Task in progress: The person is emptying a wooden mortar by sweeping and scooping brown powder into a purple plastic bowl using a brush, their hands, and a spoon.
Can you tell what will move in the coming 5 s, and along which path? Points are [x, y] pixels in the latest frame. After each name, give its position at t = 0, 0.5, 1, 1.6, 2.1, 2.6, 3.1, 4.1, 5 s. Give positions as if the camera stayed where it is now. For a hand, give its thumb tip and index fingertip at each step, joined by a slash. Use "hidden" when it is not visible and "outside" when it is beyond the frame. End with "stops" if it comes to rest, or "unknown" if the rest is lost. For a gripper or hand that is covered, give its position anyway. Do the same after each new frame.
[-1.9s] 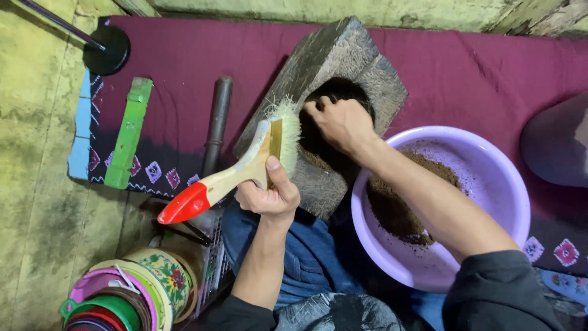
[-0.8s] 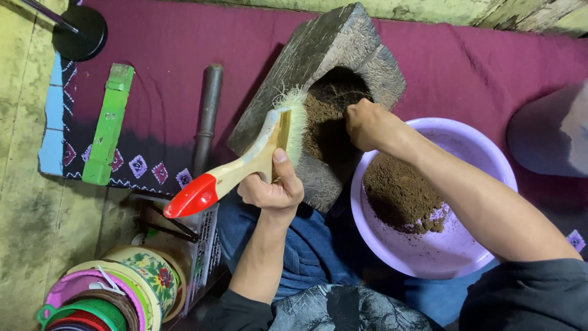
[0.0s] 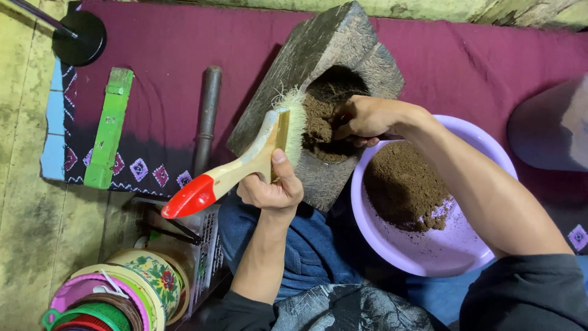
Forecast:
paintbrush with red-tipped handle: [246, 164] [240, 163] [242, 161] [245, 164] [260, 162] [262, 160] [260, 161] [262, 158] [268, 160]
metal spoon: [354, 131] [424, 160] [447, 160] [357, 145] [358, 144] [360, 143] [362, 142] [396, 134] hidden
wooden block mortar: [319, 105] [331, 112] [334, 110] [326, 102] [322, 104] [322, 107] [330, 107] [334, 109] [330, 104]
left hand: [276, 145]/[262, 151] [275, 144]/[261, 150] [274, 154]/[254, 145] [278, 147]/[264, 150] [287, 145]/[276, 151] [290, 144]/[277, 150] [289, 144]/[275, 150] [293, 145]/[279, 148] [296, 148]/[281, 146]
right hand: [339, 136]/[345, 141] [422, 162]/[417, 169] [459, 171]/[462, 162] [365, 154]/[358, 146] [356, 109]/[347, 95] [331, 133]/[338, 128] [346, 138]/[348, 145] [406, 142]/[401, 131] [350, 127]/[334, 120]

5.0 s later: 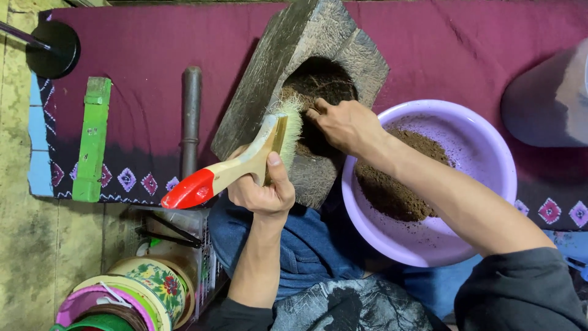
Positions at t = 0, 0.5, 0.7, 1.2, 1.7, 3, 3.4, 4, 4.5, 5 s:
paintbrush with red-tipped handle: [243, 165] [243, 161] [244, 163] [241, 166] [244, 160] [237, 175] [226, 180] [219, 182] [219, 171] [222, 179]
left hand: [272, 150]/[257, 148] [271, 145]/[254, 145] [272, 148]/[253, 145] [276, 148]/[254, 146] [278, 146]/[260, 145] [265, 161]/[256, 144] [251, 159]/[234, 147] [248, 160]/[234, 149] [250, 149]/[229, 143] [255, 159]/[231, 150]
right hand: [332, 119]/[316, 113] [318, 135]/[329, 131] [318, 134]/[327, 142] [396, 161]/[392, 162] [416, 159]/[412, 141] [310, 98]/[299, 81] [315, 100]/[302, 92] [317, 101]/[308, 89] [304, 99]/[296, 89] [310, 99]/[307, 98]

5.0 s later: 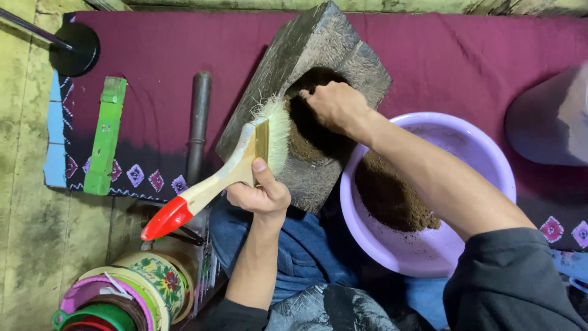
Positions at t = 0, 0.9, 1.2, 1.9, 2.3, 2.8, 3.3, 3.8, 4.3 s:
wooden block mortar: [308, 107] [300, 99] [302, 100] [308, 100] [303, 100] [307, 101] [308, 101] [307, 103] [329, 111]
right hand: [319, 104]/[317, 103] [318, 105]/[318, 104] [328, 116]/[329, 115] [318, 105]/[308, 98] [307, 131]/[331, 135] [308, 147]/[311, 109] [310, 119]/[330, 124] [342, 117]/[352, 137] [411, 199]/[427, 181]

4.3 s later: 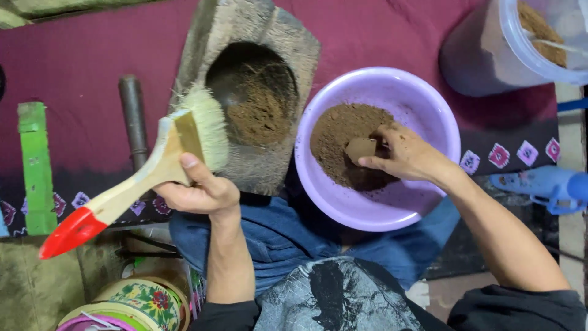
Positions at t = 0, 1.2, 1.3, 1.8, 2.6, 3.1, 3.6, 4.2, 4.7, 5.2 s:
paintbrush with red-tipped handle: [153, 172] [229, 168] [228, 168] [226, 167] [224, 164] stops
metal spoon: hidden [383, 147] [387, 144] [385, 157] [389, 158] [377, 160] [382, 162] [375, 168] [373, 166] [394, 163]
wooden block mortar: [246, 92] [264, 93] stops
left hand: [183, 148]/[162, 149] [261, 151]/[243, 148] [260, 152]/[243, 149] [260, 155]/[245, 153] stops
right hand: [361, 161]/[375, 138] [386, 151]/[385, 149] [396, 149]/[392, 149] [407, 160]/[394, 156] [408, 162]/[396, 159] [392, 167]/[383, 160] [401, 167]/[391, 160] [388, 169]/[380, 166] [386, 168]/[377, 166] [406, 165]/[400, 167]

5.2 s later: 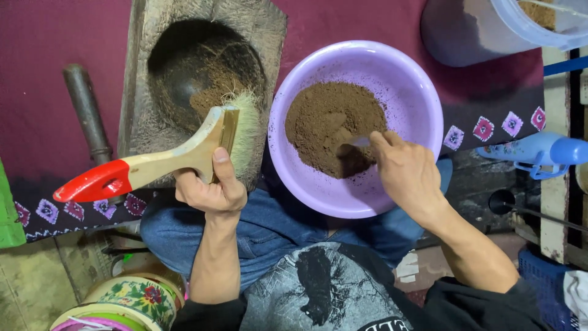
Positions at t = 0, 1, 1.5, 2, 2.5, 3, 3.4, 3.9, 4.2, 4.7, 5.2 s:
metal spoon: [369, 142] [355, 145] [365, 146] [370, 149] [353, 152] [355, 150] [361, 144] [346, 158] [349, 159] [353, 164] [345, 159]
right hand: [381, 143]/[376, 145] [367, 144]/[361, 146] [379, 150]/[375, 154] [384, 154]/[379, 156] [364, 153]/[355, 151] [366, 149]/[359, 147] [371, 143]/[366, 144] [354, 157]/[351, 159] [359, 162]/[355, 161] [361, 166]/[356, 165] [355, 158]/[347, 157]

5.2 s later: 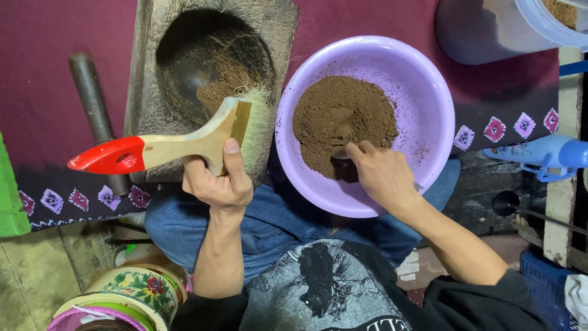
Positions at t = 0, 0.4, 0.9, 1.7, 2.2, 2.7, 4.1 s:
metal spoon: [351, 154] [359, 137] [366, 134] [354, 131] [353, 135] [350, 140] [352, 152]
right hand: [361, 153]/[352, 152] [366, 134]/[363, 136] [378, 132]/[371, 133] [364, 126]/[361, 132] [362, 134]/[353, 135] [359, 141]/[350, 134] [362, 156]/[352, 149]

